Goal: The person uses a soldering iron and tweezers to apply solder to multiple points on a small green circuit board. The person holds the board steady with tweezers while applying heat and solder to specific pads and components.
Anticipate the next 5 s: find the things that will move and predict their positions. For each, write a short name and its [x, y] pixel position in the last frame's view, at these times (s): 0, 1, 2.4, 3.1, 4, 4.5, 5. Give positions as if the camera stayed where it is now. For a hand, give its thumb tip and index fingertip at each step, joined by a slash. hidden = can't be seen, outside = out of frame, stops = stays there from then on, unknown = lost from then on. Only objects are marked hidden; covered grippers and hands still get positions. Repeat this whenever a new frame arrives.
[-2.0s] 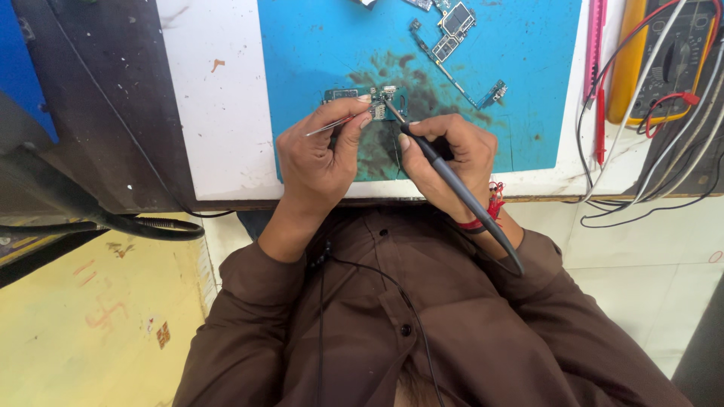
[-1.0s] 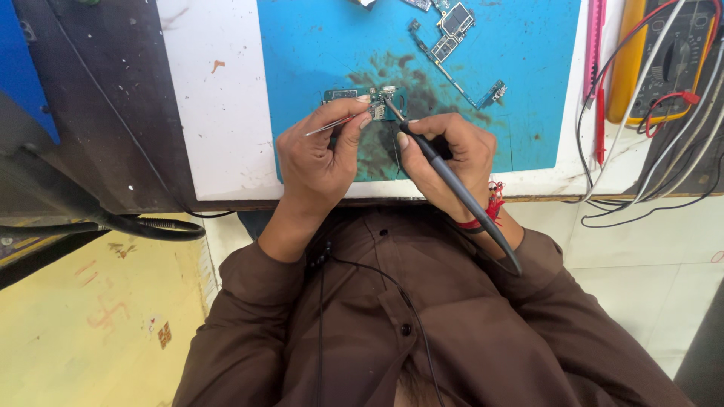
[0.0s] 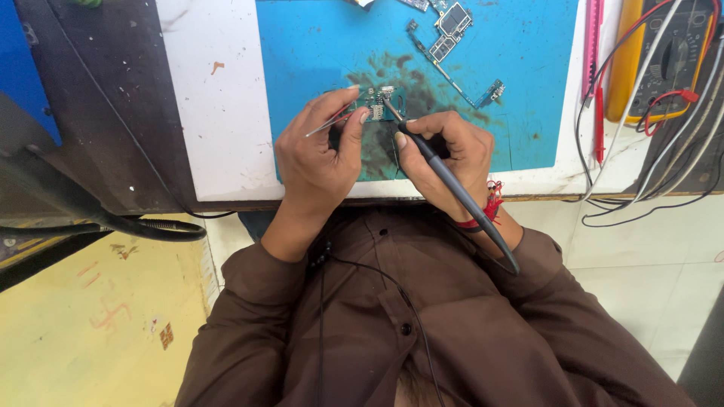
metal tweezers with red marking: [337, 116] [332, 101] stops
left hand: [364, 111]/[353, 93] [364, 93]/[357, 89] stops

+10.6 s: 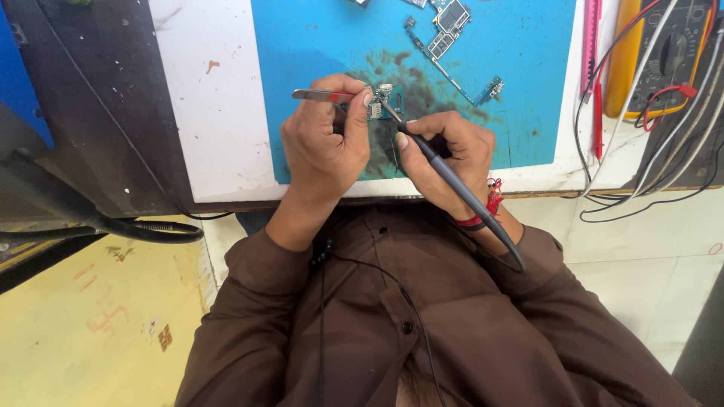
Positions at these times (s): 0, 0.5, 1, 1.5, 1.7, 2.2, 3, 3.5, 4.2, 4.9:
soldering iron with dark gray handle: [440, 165] [440, 165] [440, 163] [440, 163] [438, 164] [439, 164] [522, 135] [578, 115] [592, 127] [604, 116]
right hand: [404, 135]/[415, 128] [405, 135]/[415, 129] [404, 135]/[416, 127] [403, 135]/[415, 127] [403, 135]/[415, 126] [403, 133]/[415, 124] [586, 55]/[595, 49] [516, 78]/[522, 82] [542, 84]/[551, 83] [539, 90]/[540, 86]

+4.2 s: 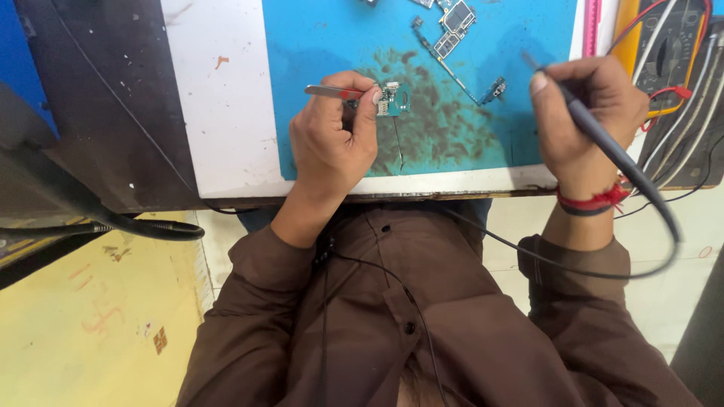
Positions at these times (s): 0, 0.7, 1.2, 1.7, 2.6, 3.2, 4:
soldering iron with dark gray handle: [590, 125] [602, 115] [616, 95] [590, 158] [459, 156] [455, 167] [451, 166]
right hand: [541, 84]/[550, 83] [539, 90]/[540, 86] [575, 56]/[556, 77] [542, 127]/[549, 118] [417, 126]/[425, 113] [413, 134]/[425, 129] [408, 130]/[419, 126]

